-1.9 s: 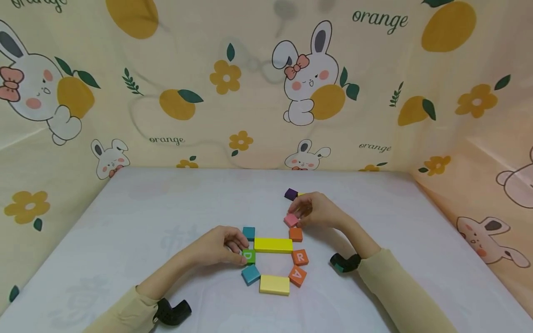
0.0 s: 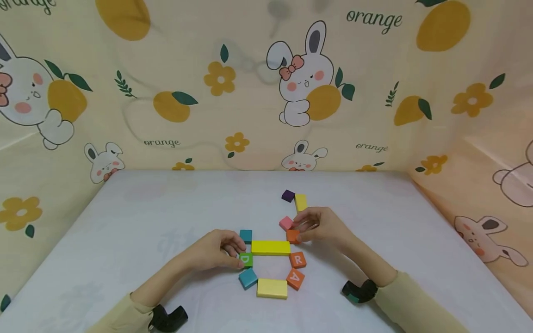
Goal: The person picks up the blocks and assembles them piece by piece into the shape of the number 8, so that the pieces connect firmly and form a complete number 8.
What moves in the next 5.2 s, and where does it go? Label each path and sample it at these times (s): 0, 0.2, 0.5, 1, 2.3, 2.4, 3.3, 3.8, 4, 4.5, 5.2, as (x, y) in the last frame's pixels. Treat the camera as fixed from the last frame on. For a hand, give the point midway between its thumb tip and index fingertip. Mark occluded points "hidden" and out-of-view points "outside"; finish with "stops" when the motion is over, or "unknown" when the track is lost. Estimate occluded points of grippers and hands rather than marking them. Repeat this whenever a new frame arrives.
purple square block: (288, 196) (288, 196) (288, 196) (288, 196) (289, 196) (289, 196) (272, 196) (250, 209) (249, 216) (250, 221) (252, 221)
left hand: (250, 257) (249, 257) (250, 257) (245, 245) (294, 194) (294, 195) (277, 195) (255, 208) (254, 214) (254, 218) (254, 218)

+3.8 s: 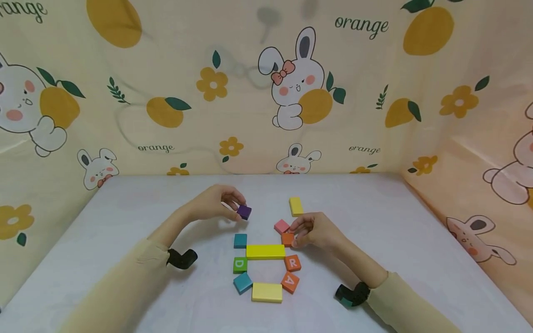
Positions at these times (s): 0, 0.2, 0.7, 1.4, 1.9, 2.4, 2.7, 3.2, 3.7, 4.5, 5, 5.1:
purple square block: (244, 212) (243, 219) (245, 223) (246, 224) (247, 226) stops
left hand: (249, 211) (248, 216) (249, 221) (248, 221) (249, 222) (249, 223) (250, 224) (250, 225) (250, 224) (250, 225) (249, 213) (250, 209)

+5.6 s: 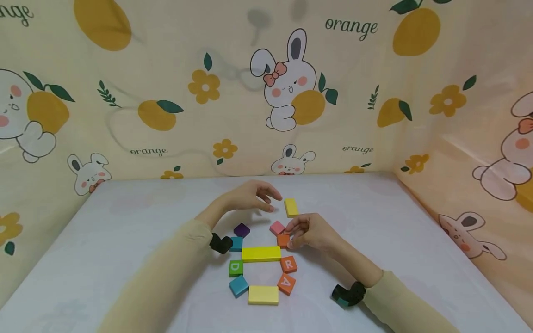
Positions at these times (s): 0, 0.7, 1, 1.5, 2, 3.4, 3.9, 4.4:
pale yellow rectangular block: (291, 207) (292, 207) (291, 210) (291, 211) (289, 214) (266, 213) (257, 213) (257, 219)
left hand: (281, 204) (292, 203) (291, 203) (294, 206) (290, 209) (264, 211) (258, 213) (257, 217)

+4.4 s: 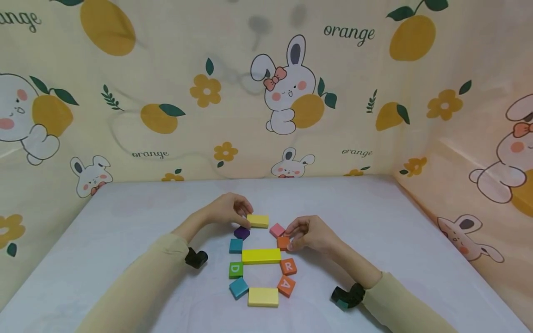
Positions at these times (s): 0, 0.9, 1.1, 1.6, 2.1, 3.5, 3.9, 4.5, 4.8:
left hand: (257, 219) (259, 222) (259, 222) (263, 220) (278, 223) (246, 229) (245, 230) (244, 227) (241, 219)

